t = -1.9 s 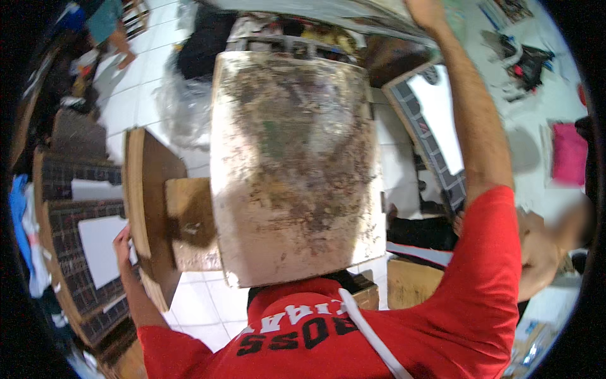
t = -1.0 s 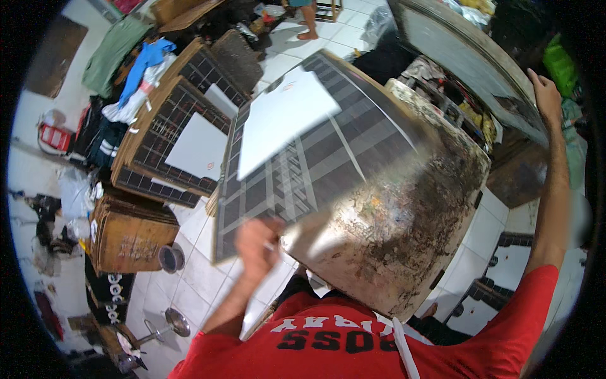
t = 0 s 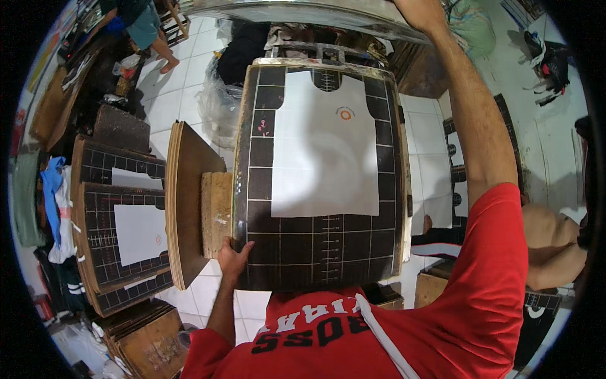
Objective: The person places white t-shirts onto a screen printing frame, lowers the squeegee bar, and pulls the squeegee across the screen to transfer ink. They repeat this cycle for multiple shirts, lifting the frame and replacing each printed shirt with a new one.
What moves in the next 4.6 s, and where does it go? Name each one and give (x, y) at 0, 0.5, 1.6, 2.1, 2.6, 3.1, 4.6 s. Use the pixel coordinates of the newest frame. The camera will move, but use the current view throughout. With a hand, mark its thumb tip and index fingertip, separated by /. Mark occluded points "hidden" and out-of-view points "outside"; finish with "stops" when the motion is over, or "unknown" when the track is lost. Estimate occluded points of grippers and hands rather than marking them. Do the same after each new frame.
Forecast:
hinged screen printing frame: (312, 13) (328, 16) (308, 101) (305, 104) (307, 104) (309, 102) (340, 11)
small ink-stained squeegee: hidden hidden (347, 136) (346, 94) (347, 96) (347, 133) hidden
left hand: (250, 243)/(230, 241) (254, 240)/(231, 238) (280, 164)/(265, 141) (275, 170)/(265, 144) (276, 169)/(266, 144) (277, 165)/(267, 143) (163, 218)/(154, 208)
right hand: outside/(404, 1) outside (354, 140)/(350, 131) (351, 98)/(348, 90) (355, 101)/(351, 90) (357, 138)/(353, 129) outside

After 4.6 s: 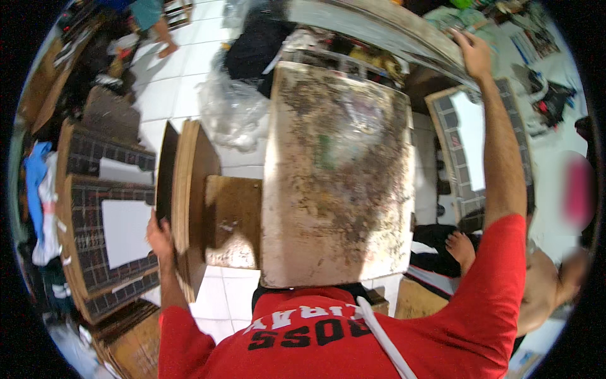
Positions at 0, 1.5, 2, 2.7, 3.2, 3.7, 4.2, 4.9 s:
hinged screen printing frame: (383, 33) (379, 40) (385, 47) (373, 34) (354, 107) (333, 117) stops
small ink-stained squeegee: hidden hidden hidden hidden (389, 143) (368, 149) (389, 146) (372, 149)
gridded board with white shirt: (167, 199) (313, 184) (334, 185) (333, 180) (342, 187) stops
left hand: (162, 222)/(153, 211) (238, 253)/(220, 253) (269, 254)/(249, 255) (268, 246)/(242, 242) (274, 123)/(286, 126) (307, 179)/(296, 156) stops
right hand: (451, 32)/(457, 30) (444, 37)/(450, 44) (447, 24)/(452, 33) (447, 25)/(451, 33) (384, 139)/(392, 137) (375, 153)/(372, 141) (387, 147)/(394, 145) (375, 152)/(377, 143)

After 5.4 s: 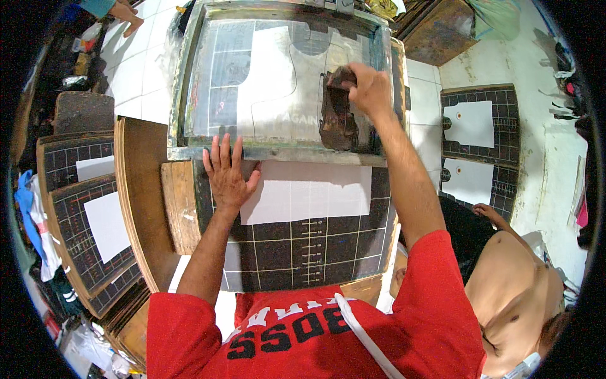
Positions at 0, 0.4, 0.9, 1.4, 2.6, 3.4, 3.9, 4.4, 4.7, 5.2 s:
hinged screen printing frame: (282, 80) (282, 79) (284, 81) (284, 80) outside outside outside outside outside outside
small ink-stained squeegee: (342, 78) (340, 93) (335, 120) (344, 112) outside hidden hidden hidden outside outside
gridded board with white shirt: hidden hidden hidden hidden hidden (138, 179) (97, 209) (197, 185) (222, 163) (273, 154)
left hand: (255, 170)/(239, 138) (254, 171)/(238, 140) (248, 165)/(239, 140) (247, 165)/(239, 145) (118, 158)/(102, 155) (127, 215)/(125, 212) (93, 249)/(90, 250) (265, 296)/(236, 294) (202, 288)/(212, 289) (189, 247)/(179, 249)
right hand: (353, 84)/(348, 71) (351, 99)/(346, 86) (348, 128)/(342, 113) (358, 116)/(351, 100) outside unknown

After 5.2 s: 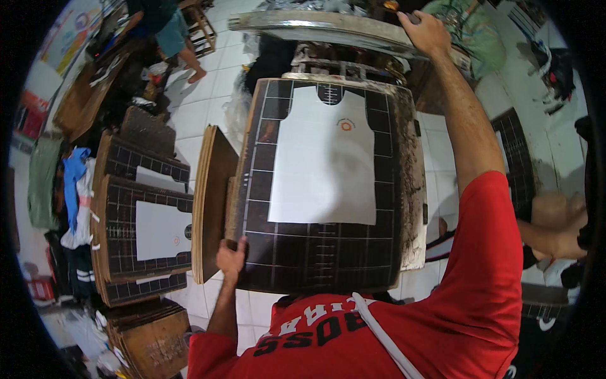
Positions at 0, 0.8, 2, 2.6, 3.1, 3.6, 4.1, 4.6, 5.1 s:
hinged screen printing frame: (331, 32) (338, 30) (355, 12) (357, 18) (358, 23) (343, 95) (333, 114) stops
small ink-stained squeegee: (414, 18) hidden hidden hidden hidden (386, 126) (365, 149) (366, 111) (368, 111)
gridded board with white shirt: (320, 182) (344, 184) (349, 171) stops
left hand: (243, 239)/(230, 244) (273, 246)/(256, 246) (353, 105)/(341, 84) (366, 103)/(351, 86) (356, 91)/(343, 77) (288, 134)/(299, 132) (319, 178)/(308, 155) (315, 183)/(309, 155) (315, 184)/(310, 155)
right hand: (399, 17)/(412, 11) outside outside unknown

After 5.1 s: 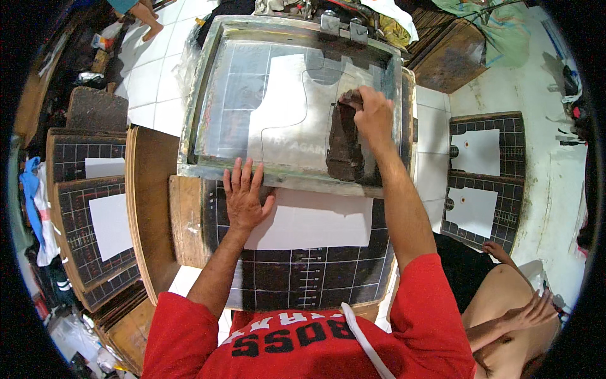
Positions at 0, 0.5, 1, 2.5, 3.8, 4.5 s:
hinged screen printing frame: (294, 102) (296, 102) (297, 105) outside outside outside
small ink-stained squeegee: (351, 99) (343, 147) (349, 167) outside outside hidden
gridded board with white shirt: hidden hidden hidden (107, 215) (290, 182) (308, 184)
left hand: (269, 195)/(261, 163) (268, 192)/(261, 163) (272, 183)/(259, 164) (88, 234)/(85, 233) (204, 257)/(189, 254) (223, 260)/(205, 251)
right hand: (361, 108)/(358, 95) (355, 163)/(350, 146) (342, 169)/(354, 161) outside outside unknown

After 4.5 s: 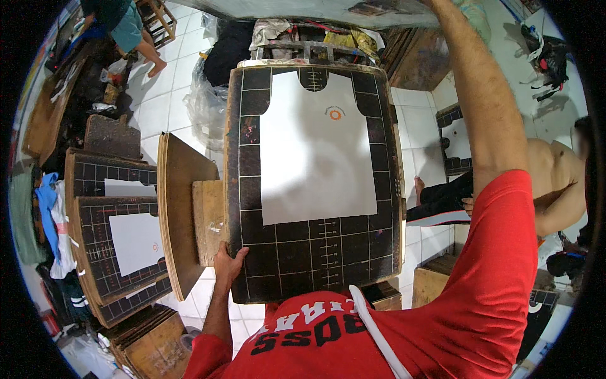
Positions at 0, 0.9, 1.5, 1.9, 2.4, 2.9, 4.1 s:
hinged screen printing frame: (317, 11) (309, 4) outside outside outside outside (297, 109)
gridded board with white shirt: (315, 178) (312, 174) (315, 160) stops
left hand: (246, 249)/(229, 244) (245, 247)/(223, 245) (339, 91)/(324, 70) unknown

